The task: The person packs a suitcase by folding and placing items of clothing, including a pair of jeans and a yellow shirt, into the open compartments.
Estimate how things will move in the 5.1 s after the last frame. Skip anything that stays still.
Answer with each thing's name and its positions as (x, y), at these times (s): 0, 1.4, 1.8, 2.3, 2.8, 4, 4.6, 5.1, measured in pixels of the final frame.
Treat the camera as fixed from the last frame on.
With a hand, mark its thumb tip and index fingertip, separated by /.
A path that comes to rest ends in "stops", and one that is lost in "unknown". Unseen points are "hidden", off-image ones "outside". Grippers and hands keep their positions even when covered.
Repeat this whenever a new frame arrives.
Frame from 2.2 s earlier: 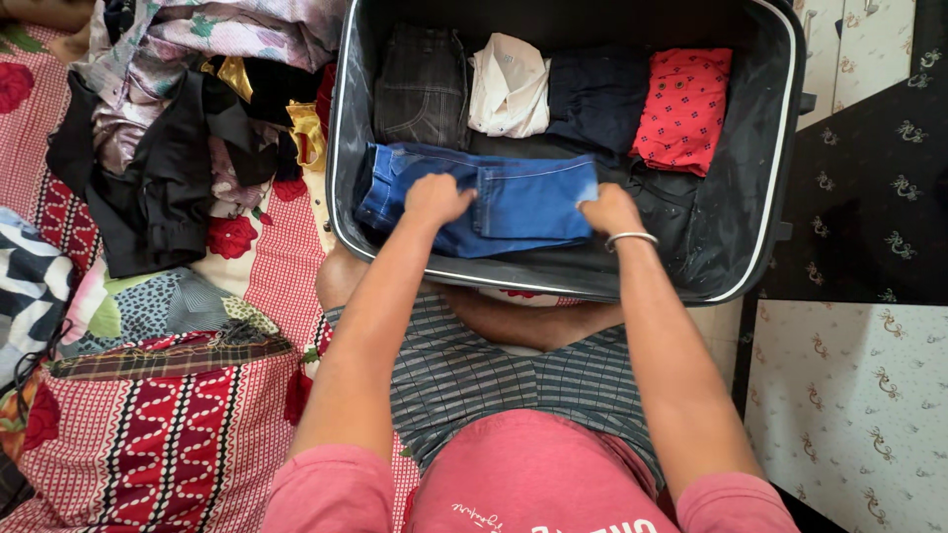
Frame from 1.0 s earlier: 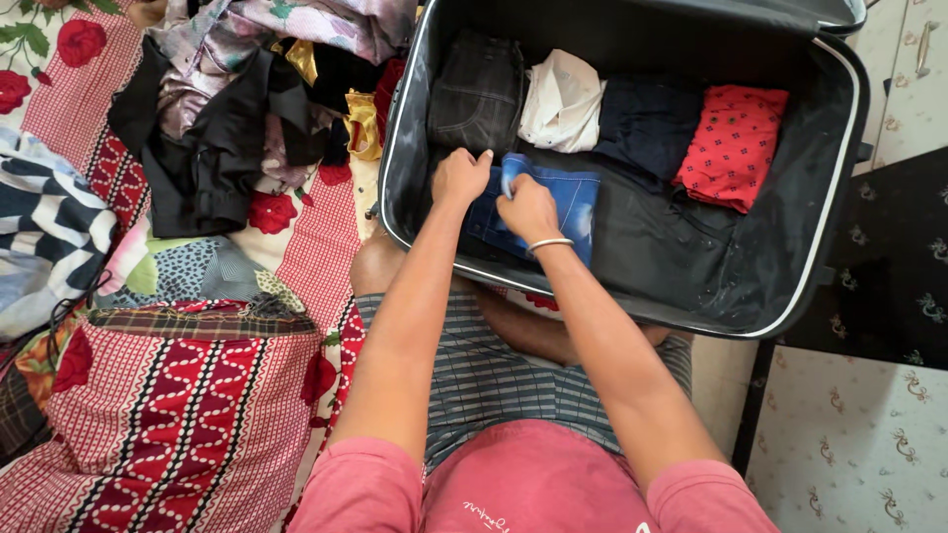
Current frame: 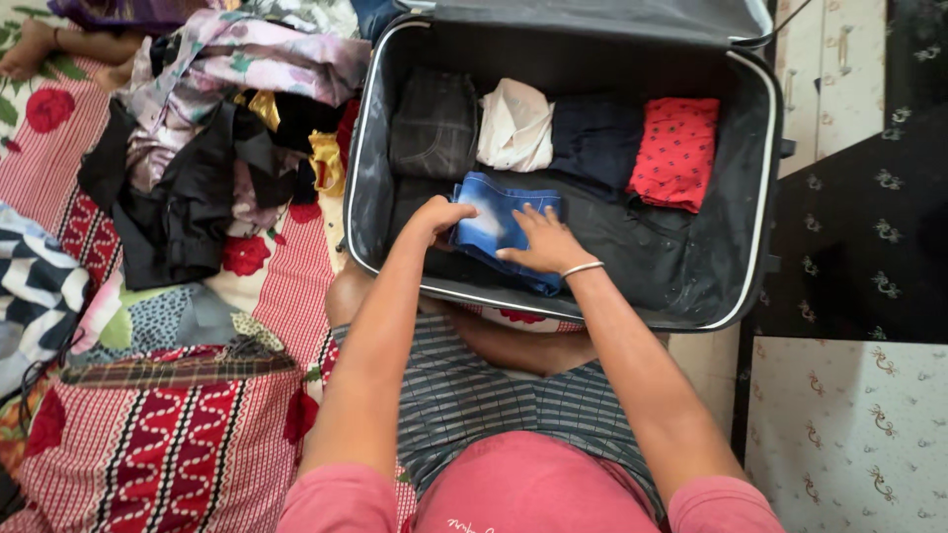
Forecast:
blue jeans: (504, 227) (546, 223) (539, 244) (551, 253) (631, 290) (619, 281) (626, 262) (615, 360)
left hand: (477, 214)/(468, 217) (528, 232)/(516, 176) (527, 236)/(511, 201) (574, 267)/(564, 233) (572, 293)/(564, 272) (542, 290)/(543, 275) (561, 290)/(556, 278) (608, 376)/(613, 288)
right hand: (502, 259)/(516, 212) (571, 238)/(571, 203) (568, 227)/(573, 206) (572, 276)/(593, 221) (677, 295)/(693, 269) (673, 296)/(690, 268) (708, 239)/(712, 229) (626, 369)/(624, 331)

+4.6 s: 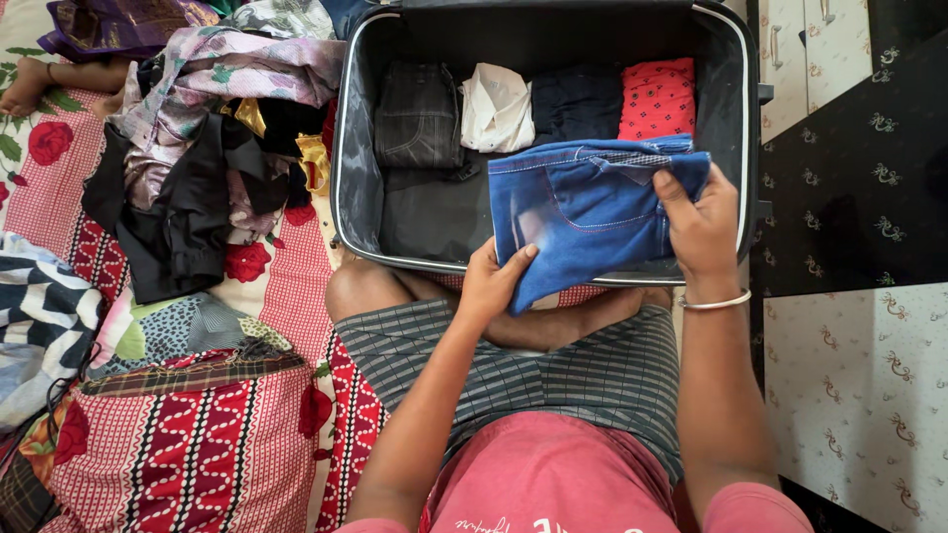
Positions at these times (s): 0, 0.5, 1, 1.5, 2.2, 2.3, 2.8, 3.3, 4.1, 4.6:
blue jeans: (590, 212) (585, 289) (457, 115) (420, 90) (421, 89) (422, 87) (418, 72) (422, 87) (424, 92) (401, 104)
left hand: (534, 250)/(530, 241) (572, 309)/(564, 223) (424, 132)/(410, 102) (415, 92)/(406, 69) (394, 75)/(382, 57) (394, 74)/(382, 56) (443, 99)/(435, 64) (457, 127)/(438, 84) (454, 144)/(432, 99) (455, 194)/(430, 155)
right hand: (657, 173)/(661, 165) (586, 298)/(579, 261) (616, 191)/(611, 189) (577, 236)/(585, 226) (573, 239)/(582, 231) (573, 239)/(582, 231) (572, 240)/(582, 232) (570, 246)/(578, 236) stops

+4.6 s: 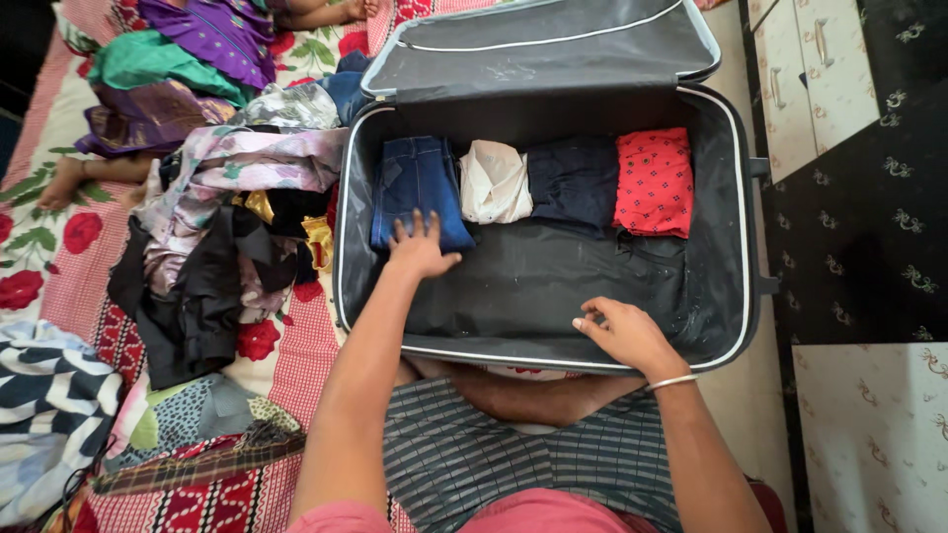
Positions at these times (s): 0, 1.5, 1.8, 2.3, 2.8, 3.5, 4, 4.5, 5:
yellow shirt with red trim: hidden hidden (320, 233) (319, 240) (279, 283) (282, 497) (539, 493) (574, 433) (625, 357)
left hand: (458, 251)/(432, 210) (331, 253)/(334, 252) (328, 247)/(313, 231) (324, 255)/(318, 262) (251, 287)/(259, 291) (459, 426)/(449, 411) (669, 452)/(645, 416) (553, 397)/(511, 379) (503, 309)/(486, 294)
right hand: (578, 323)/(586, 308) (532, 351)/(537, 339) (533, 353)/(537, 336) (536, 356)/(539, 338) (543, 356)/(539, 342) (519, 380)/(518, 329) (614, 430)/(618, 349) (680, 387)/(695, 392) (869, 350)/(866, 365)

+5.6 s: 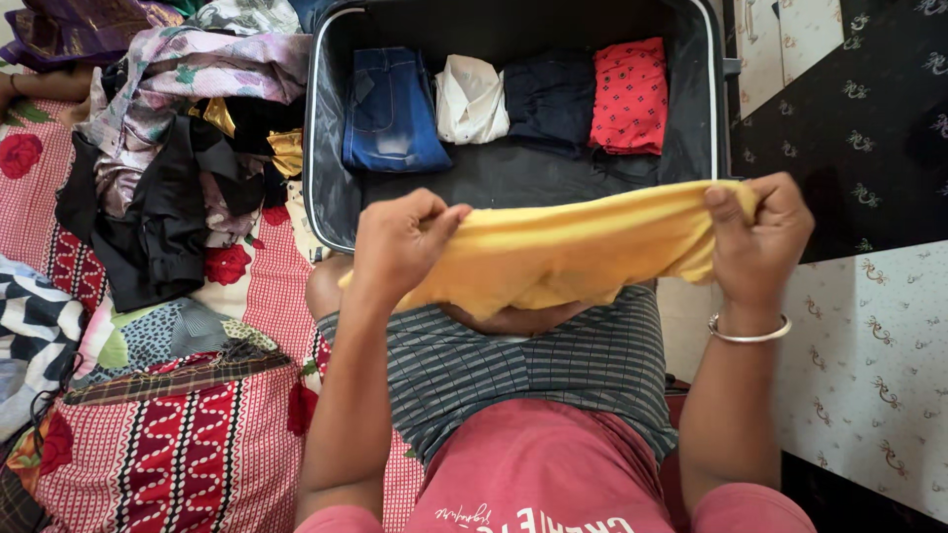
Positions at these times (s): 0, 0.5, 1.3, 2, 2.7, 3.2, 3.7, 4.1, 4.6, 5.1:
yellow shirt with red trim: (570, 249) (573, 233) (724, 216) (630, 62) (527, 180) (522, 176) (521, 181) (523, 179) (521, 171) (522, 170)
left hand: (465, 207)/(443, 210) (476, 199)/(450, 193) (496, 234)/(491, 218) (373, 53)/(365, 35) (419, 244)/(431, 234) (415, 249)/(421, 247) (419, 233)/(420, 230) (426, 243)/(425, 238) (421, 228)/(421, 226) (424, 203)/(428, 196)
right hand: (719, 190)/(741, 216) (703, 190)/(709, 213) (927, 241)/(899, 175) (889, 67)/(866, 28) (619, 215)/(639, 187) (597, 249)/(603, 231) (602, 247)/(590, 239) (587, 261)/(598, 260) (601, 203)/(602, 201) (588, 202)/(596, 184)

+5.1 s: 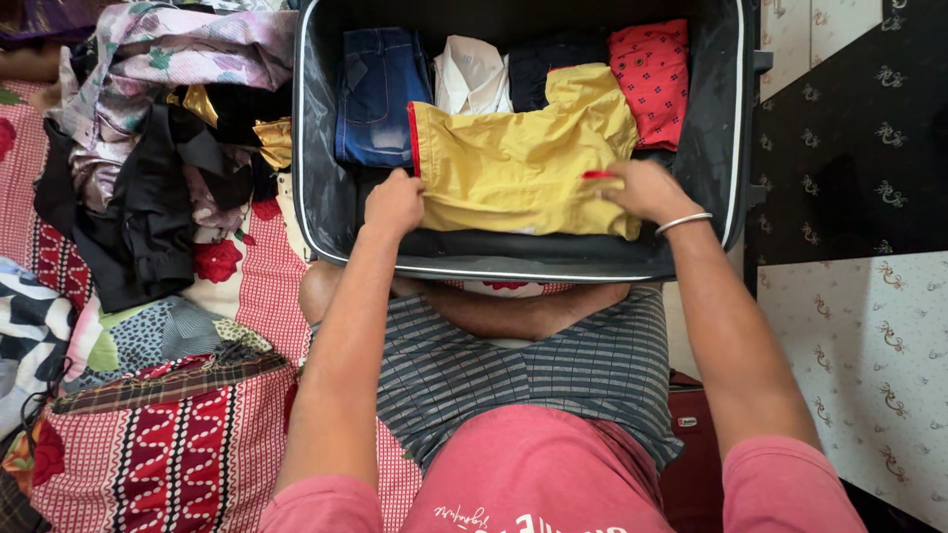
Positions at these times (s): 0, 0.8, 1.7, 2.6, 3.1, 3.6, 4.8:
yellow shirt with red trim: (526, 163) (527, 161) (524, 183) (527, 194) stops
left hand: (419, 198)/(423, 190) (432, 224)/(409, 205) (411, 249)/(408, 249) (422, 224)/(424, 216) (417, 208)/(418, 203) (432, 235)/(425, 225) (433, 180)/(424, 169)
right hand: (597, 199)/(607, 178) (610, 227)/(644, 205) (625, 252)/(633, 254) (607, 208)/(610, 196) (612, 193)/(617, 185) (602, 196)/(604, 187) (586, 173)/(597, 165)

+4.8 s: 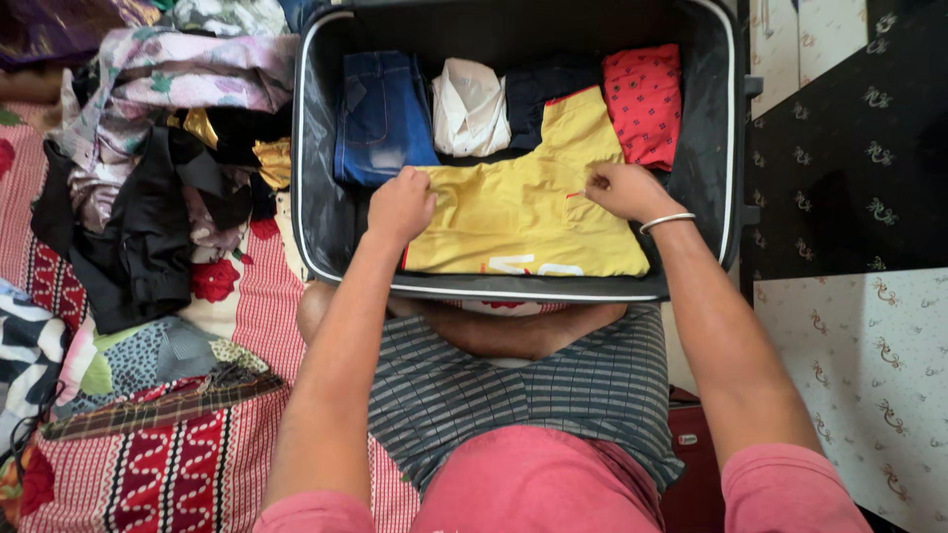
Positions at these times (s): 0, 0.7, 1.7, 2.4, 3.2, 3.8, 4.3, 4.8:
yellow shirt with red trim: (526, 210) (517, 218) (518, 242) (522, 238) (523, 239) (521, 239) (524, 220) (522, 215)
left hand: (433, 199)/(424, 187) (422, 190)/(425, 173) (401, 223)/(405, 216) (407, 252)/(416, 249) (411, 222)/(405, 203) (425, 231)/(410, 221) (410, 201)/(405, 199) (433, 235)/(406, 239)
right hand: (585, 193)/(596, 186) (582, 116)/(574, 95) (613, 229)/(616, 215) (618, 269)/(613, 260) (613, 200)/(617, 177) (608, 219)/(615, 201) (625, 195)/(631, 182) (584, 260)/(598, 239)

